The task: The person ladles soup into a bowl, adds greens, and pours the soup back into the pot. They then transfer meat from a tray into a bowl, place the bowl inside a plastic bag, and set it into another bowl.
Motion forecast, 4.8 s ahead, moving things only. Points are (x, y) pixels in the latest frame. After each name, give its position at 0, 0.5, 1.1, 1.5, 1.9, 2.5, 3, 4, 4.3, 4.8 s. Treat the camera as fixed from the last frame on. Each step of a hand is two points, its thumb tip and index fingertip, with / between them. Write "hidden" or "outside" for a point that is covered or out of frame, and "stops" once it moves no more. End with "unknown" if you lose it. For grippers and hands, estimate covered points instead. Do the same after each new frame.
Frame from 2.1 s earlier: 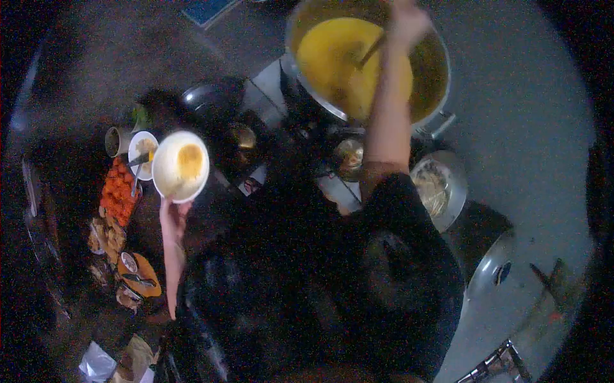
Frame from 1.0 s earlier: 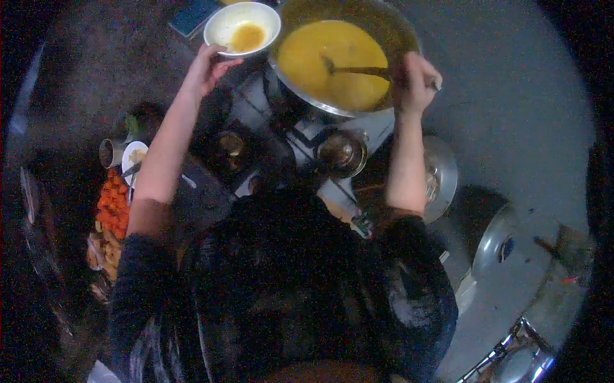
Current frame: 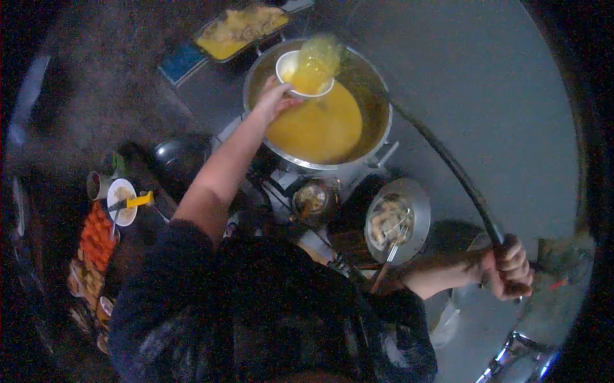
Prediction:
white soup bowl: (304, 74) (297, 40) (278, 66) (309, 59) (300, 63) (304, 72) (166, 157) (96, 253) (93, 232) (95, 226)
long metal ladle: (424, 132) (382, 117) (426, 111) (431, 109) (446, 97) (431, 108) (355, 114) (303, 103) stops
left hand: (292, 82)/(279, 72) (280, 47)/(279, 39) (263, 75)/(255, 65) (297, 68)/(286, 59) (289, 72)/(279, 65) (291, 83)/(283, 72) (155, 179)/(153, 159) (98, 273)/(96, 265) (94, 252)/(92, 245) (98, 244)/(94, 236)
right hand: (529, 287)/(511, 281) (440, 127)/(434, 119) (531, 193)/(513, 201) (540, 208)/(524, 215) (543, 215)/(526, 222) (539, 211)/(526, 217) (371, 96)/(371, 105) (121, 154)/(121, 150) (116, 152)/(117, 153) (92, 197)/(88, 195)

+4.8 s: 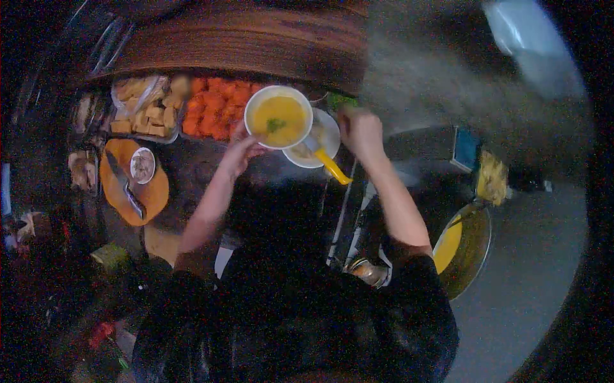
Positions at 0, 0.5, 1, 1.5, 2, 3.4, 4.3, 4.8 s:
white soup bowl: (278, 117) (248, 124) (254, 125) (131, 185) (69, 289) hidden hidden hidden
yellow-handled knife: (324, 159) (324, 159) (324, 159) (324, 159) (306, 164) (489, 247) (473, 210) (462, 187)
metal fork: (280, 134) (280, 134) (280, 134) (280, 134) (280, 134) (283, 147) (394, 151) (462, 171)
pinch of chopped greens: (276, 124) (243, 134) (253, 134) (137, 189) hidden hidden hidden hidden
left hand: (260, 134)/(256, 116) (231, 142)/(226, 126) (235, 141)/(232, 127) (131, 215)/(136, 204) (74, 302)/(77, 291) (273, 157)/(264, 149) (416, 160)/(408, 154) (469, 162)/(465, 159)
right hand: (345, 119)/(342, 110) (337, 104)/(336, 100) (312, 143)/(308, 135) (319, 122)/(329, 114) (322, 203)/(329, 189) (484, 280)/(490, 278) (490, 235)/(487, 235) (472, 206)/(472, 207)

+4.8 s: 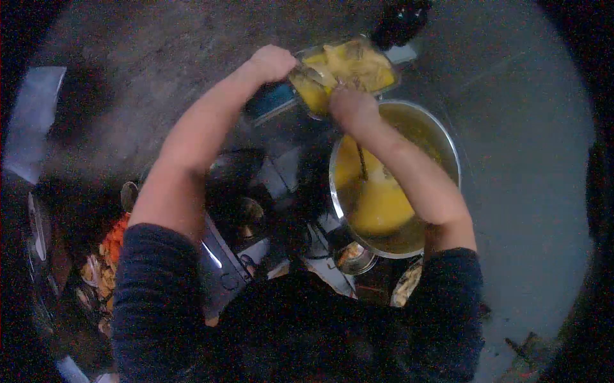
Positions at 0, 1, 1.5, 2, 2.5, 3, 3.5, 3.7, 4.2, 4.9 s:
yellow-handled knife: (326, 84) (352, 98) (357, 108) (301, 167) (156, 228) (170, 208) (176, 206) (173, 201) (179, 199) (170, 198)
metal fork: (309, 71) (297, 63) (314, 65) (229, 93) (145, 211) (163, 194) (168, 190) (173, 186) (176, 184) (172, 188)
piece of cooked meat: (324, 77) (316, 69) (329, 76) (192, 171) (130, 240) (137, 225) stops
left hand: (287, 64)/(284, 65) (282, 57)/(278, 57) (295, 65)/(294, 63) (123, 210)/(123, 200) (118, 247)/(120, 245) (137, 221)/(138, 220) (142, 217)/(143, 215) (147, 212)/(146, 209) (150, 211)/(148, 209) (144, 210)/(144, 209)
right hand: (335, 101)/(340, 100) (385, 120)/(387, 118) (368, 129)/(376, 126) (299, 226)/(311, 207) (157, 242)/(161, 234) (173, 216)/(172, 209) (182, 213)/(183, 210) (179, 213)/(181, 209) (183, 207)/(183, 202) (173, 208)/(175, 203)

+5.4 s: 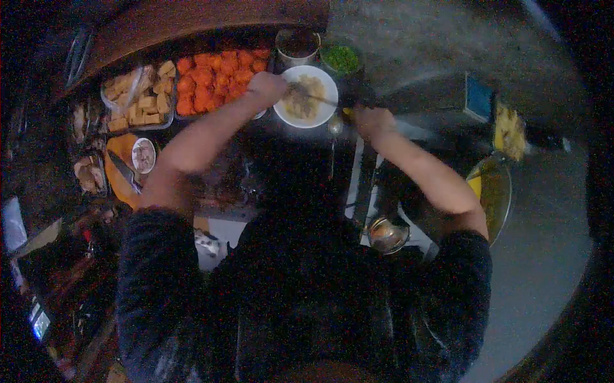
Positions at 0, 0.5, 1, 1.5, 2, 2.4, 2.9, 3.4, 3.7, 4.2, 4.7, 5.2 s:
yellow-handled knife: (336, 106) (323, 103) (333, 108) stops
clear plastic bag: hidden (523, 14) outside (321, 140) (293, 179) (305, 168) (321, 152) (338, 168) (307, 170) (307, 164) (324, 173) (334, 158)
left hand: (278, 87)/(275, 87) (296, 92)/(278, 83) (343, 133)/(343, 104) (355, 159)/(355, 142) (260, 206)/(284, 191) (310, 198)/(307, 191) (308, 158)/(309, 152) (322, 162)/(338, 142) (348, 192)/(344, 185) (357, 186)/(365, 168) (344, 162)/(341, 137) (334, 194)/(334, 185)
right hand: (361, 118)/(359, 112) (349, 122)/(351, 114) (508, 11)/(513, 9) (375, 228)/(393, 198) (355, 186)/(355, 179) (328, 191)/(327, 187) (318, 173)/(326, 174) (332, 218)/(327, 212) (364, 232)/(361, 220) (370, 216)/(367, 210) (366, 200)/(364, 197) (340, 200)/(353, 194)

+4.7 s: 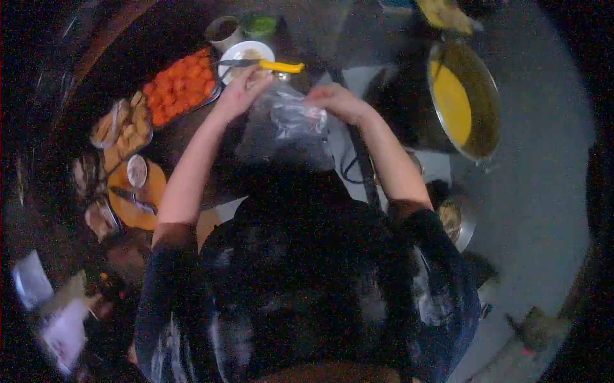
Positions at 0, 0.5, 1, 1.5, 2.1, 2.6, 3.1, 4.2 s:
clear plastic bag: (286, 123) (264, 99) (184, 67) (201, 60) (238, 75) (210, 94) (202, 101) (231, 127)
white bowl with flower print: outside outside outside outside (240, 73) (215, 98) (206, 101) (234, 127)
left hand: (266, 79)/(257, 64) (256, 98)/(258, 95) (160, 105)/(147, 80) (188, 89)/(166, 59) (270, 92)/(263, 49) (219, 114)/(224, 108) (204, 120)/(204, 113) (213, 126)/(223, 133)
right hand: (307, 104)/(306, 104) (263, 99)/(272, 89) unknown

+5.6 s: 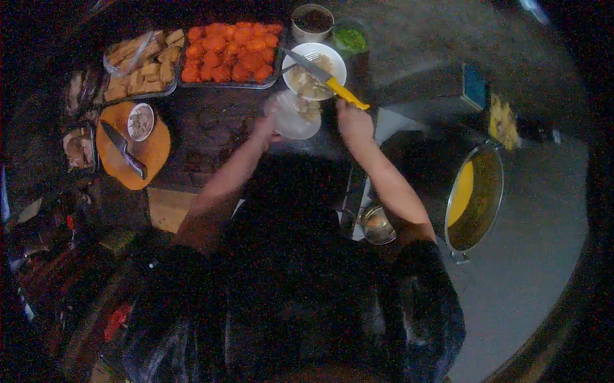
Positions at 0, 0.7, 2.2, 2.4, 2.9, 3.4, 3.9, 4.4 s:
clear plastic bag: (294, 115) (281, 121) (281, 130) (280, 132) (282, 128) (283, 124) stops
white bowl with flower print: (295, 115) (282, 121) (281, 130) (280, 132) (282, 128) (283, 124) stops
metal spoon: (324, 107) (332, 130) (331, 87) (330, 94) stops
left hand: (277, 102)/(278, 115) (264, 106)/(266, 115) (261, 120)/(265, 130) (262, 120)/(266, 130) unknown
right hand: (344, 110)/(342, 102) (344, 151)/(345, 144) (337, 98)/(341, 95) (335, 105)/(338, 102) (337, 105)/(338, 109) (340, 111)/(342, 112) (334, 108)/(335, 107) (339, 111)/(340, 109)

